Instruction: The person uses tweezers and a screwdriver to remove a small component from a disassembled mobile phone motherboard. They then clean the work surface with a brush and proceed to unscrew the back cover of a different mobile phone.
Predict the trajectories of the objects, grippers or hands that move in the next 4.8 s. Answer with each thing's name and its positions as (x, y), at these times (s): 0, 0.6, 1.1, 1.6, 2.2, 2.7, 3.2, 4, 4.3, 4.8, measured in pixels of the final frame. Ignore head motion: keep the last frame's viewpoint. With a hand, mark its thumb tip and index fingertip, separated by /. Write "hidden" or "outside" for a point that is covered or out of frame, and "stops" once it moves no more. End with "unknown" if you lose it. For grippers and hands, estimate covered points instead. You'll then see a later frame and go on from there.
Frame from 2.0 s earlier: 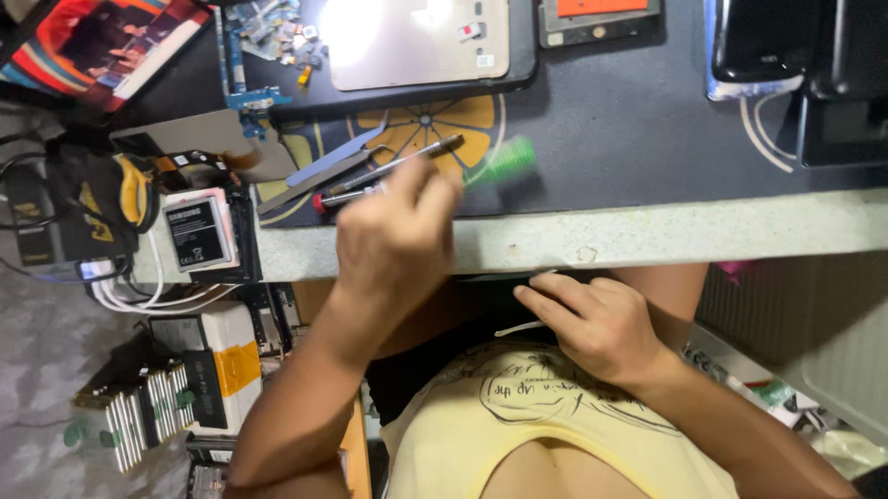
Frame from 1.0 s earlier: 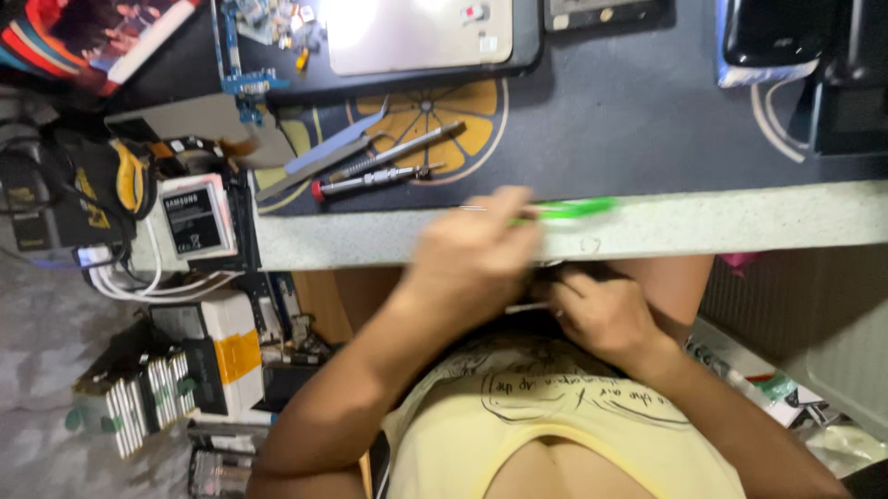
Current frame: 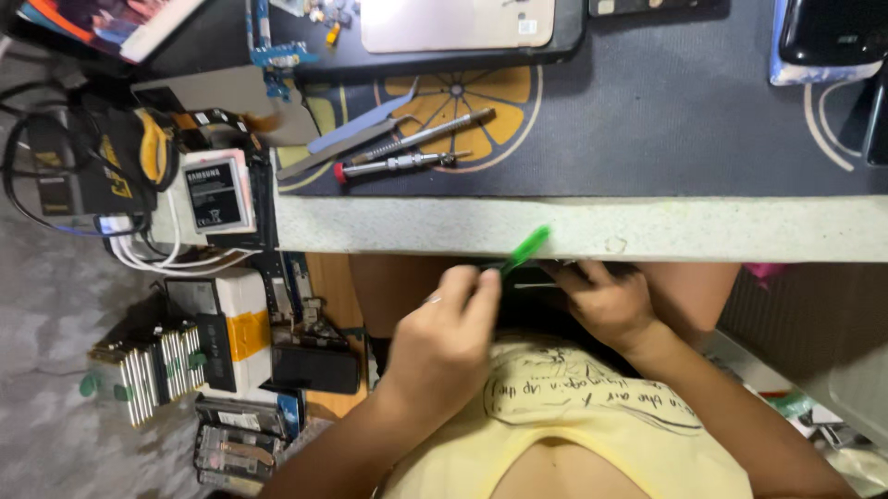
green toothbrush: (511, 261) (408, 226) (423, 234) (508, 273) hidden hidden (417, 210) (432, 187) stops
slim pointed silver tool: (544, 286) (555, 281) (555, 280) hidden hidden hidden (587, 203) (602, 154) stops
left hand: (476, 304)/(487, 269) (395, 270)/(402, 241) (407, 270)/(417, 245) (497, 300)/(502, 285) (533, 253)/(539, 237) (507, 280)/(512, 268) (414, 217)/(435, 194) (425, 213)/(442, 175) (424, 208)/(439, 170) (425, 202)/(434, 167)
right hand: (562, 290)/(545, 262) (581, 281)/(557, 260) (581, 285)/(555, 261) (565, 266)/(565, 253) (594, 216)/(577, 211) (592, 294)/(592, 296) (669, 231)/(617, 199) (481, 107)/(473, 102) (465, 121)/(472, 118) (491, 87)/(493, 68)

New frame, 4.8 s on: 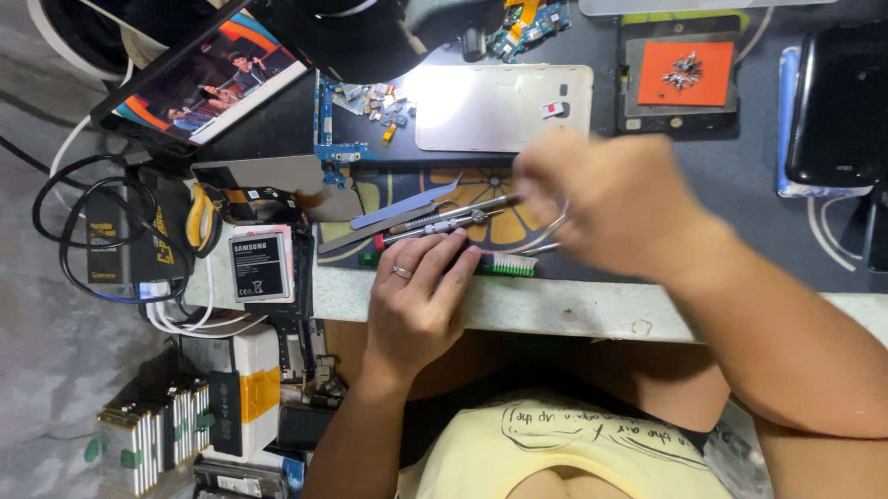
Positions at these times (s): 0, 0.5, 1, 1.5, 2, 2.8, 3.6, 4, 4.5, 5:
metal pry tool with brass ends: (465, 212) (465, 212) (454, 209) (480, 159) (498, 140) (496, 151) (491, 146) (486, 149) (445, 205) (436, 206)
left hand: (461, 276)/(472, 247) (461, 270)/(468, 256) (475, 277)/(473, 259) (459, 185)/(472, 159) (475, 152)/(494, 131) (470, 165)/(491, 139) (469, 163)/(484, 136) (462, 162)/(477, 135) (404, 228)/(425, 204) (413, 229)/(429, 209)
right hand: (530, 186)/(533, 172) (614, 266)/(609, 251) (525, 207)/(519, 192) (580, 137)/(595, 122) (634, 99)/(626, 38) (625, 107)/(622, 44) (638, 101)/(624, 49) (645, 95)/(634, 40) (696, 31)/(708, 32) (699, 67)/(673, 105)

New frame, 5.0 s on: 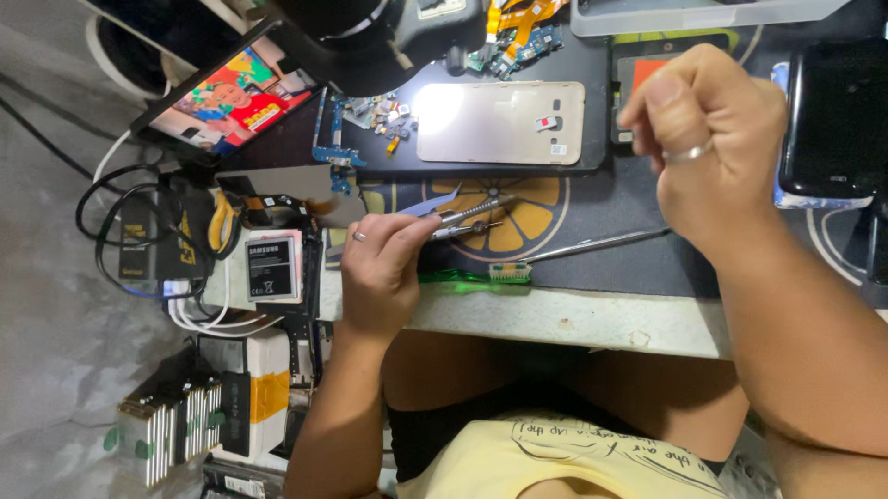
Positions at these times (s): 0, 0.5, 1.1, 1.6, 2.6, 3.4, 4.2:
metal pry tool with brass ends: (444, 219) (471, 217) (477, 212) (482, 210) (488, 221) hidden (503, 215)
left hand: (419, 235)/(432, 215) (461, 227)/(474, 207) (377, 245)/(388, 227) (418, 227)/(432, 212) (436, 223)/(429, 224) (544, 199)/(529, 199) (480, 211)/(479, 202)
right hand: (661, 84)/(645, 118) (563, 138)/(555, 132) (545, 158)/(543, 151) (544, 150)/(541, 138) (555, 141)/(549, 131) outside/(834, 62) (715, 44)/(729, 56)

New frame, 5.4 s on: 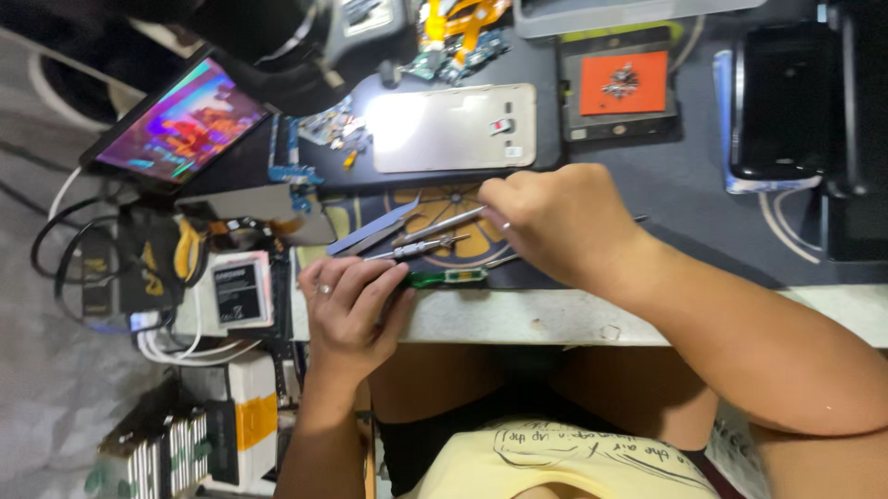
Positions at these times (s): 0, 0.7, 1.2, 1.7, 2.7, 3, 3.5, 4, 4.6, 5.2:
metal pry tool with brass ends: (451, 222) (451, 222) (451, 222) (451, 222) (451, 222) (451, 222) (451, 222) (501, 212) (511, 200) (536, 163)
black mobile phone: (777, 103) (777, 103) (777, 103) (785, 98) (665, 123) (667, 121) (671, 115) (664, 113) (671, 100) (653, 123)
left hand: (409, 288)/(400, 266) (400, 281)/(398, 265) (408, 275)/(400, 263) (401, 273)/(397, 266) (485, 250)/(494, 251) (350, 204)/(339, 203) (363, 237)/(354, 238) (484, 226)/(486, 207) (508, 208)/(508, 191) (575, 178)/(556, 114)
right hand: (489, 212)/(498, 206) (463, 251)/(482, 243) (754, 138)/(826, 59) (768, 187)/(803, 140) (758, 11)/(697, 59) (747, 36)/(707, 79) (749, 25)/(727, 73) (743, 16)/(697, 63) (726, 24)/(685, 52) (724, 87)/(686, 87)

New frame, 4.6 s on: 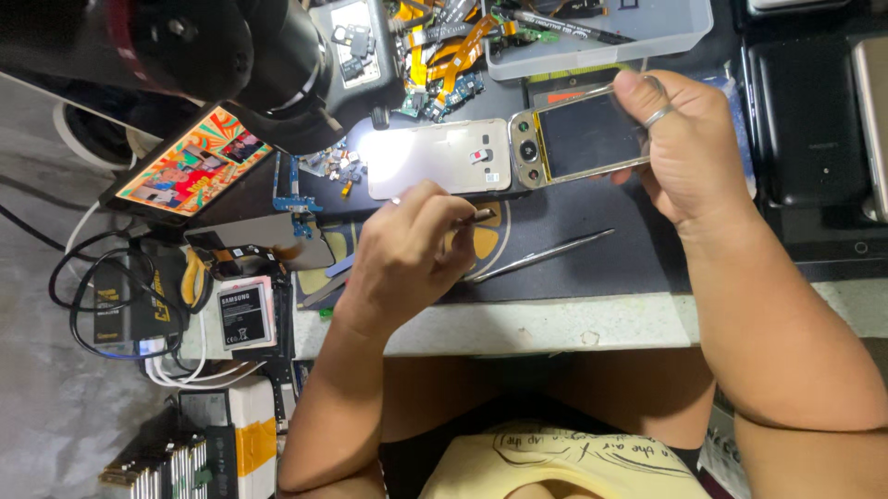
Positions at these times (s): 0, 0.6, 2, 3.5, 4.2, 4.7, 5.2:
metal pry tool with brass ends: (465, 219) (482, 186) (492, 235) (450, 233) (450, 231) (471, 250) (459, 244)
black mobile phone: (594, 136) (579, 151) (623, 88) (593, 104) (589, 103) (588, 112) (594, 117)
left hand: (469, 231)/(466, 215) (521, 201)/(498, 149) (480, 238)/(510, 223) (518, 207)/(499, 192) (515, 195)/(496, 185) (522, 196)/(505, 194) (519, 199)/(497, 199)
right hand: (627, 77)/(603, 99) (629, 123)/(609, 127) (634, 94)/(667, 48) (586, 132)/(631, 48) (557, 143)/(645, 55) (549, 152)/(643, 63) (558, 164)/(660, 71)

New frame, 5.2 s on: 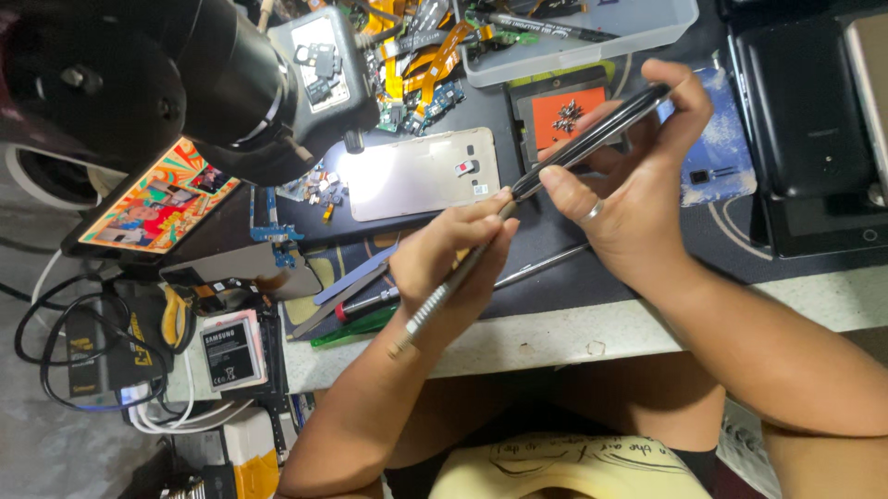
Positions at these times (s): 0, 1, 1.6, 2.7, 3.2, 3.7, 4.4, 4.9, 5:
metal pry tool with brass ends: (452, 280) (471, 299) (485, 302) (472, 269) (485, 280) (474, 268) (462, 265) (469, 270) (469, 271)
black mobile phone: (590, 140) (592, 150) (595, 143) (579, 163) (569, 184) (558, 195) stops
left hand: (512, 222)/(489, 224) (516, 225)/(496, 231) (522, 223)/(504, 233) (525, 226)/(517, 209) (534, 235)/(530, 213) (519, 225)/(513, 204) (514, 226)/(506, 210) (513, 224)/(507, 213) (513, 224)/(510, 216)
right hand: (550, 181)/(653, 80) (545, 187)/(654, 107) (549, 183)/(663, 79) (612, 115)/(597, 59) (593, 135)/(566, 108) (576, 149)/(560, 112) (568, 162)/(560, 112) (563, 164)/(564, 119) (566, 167)/(563, 121)

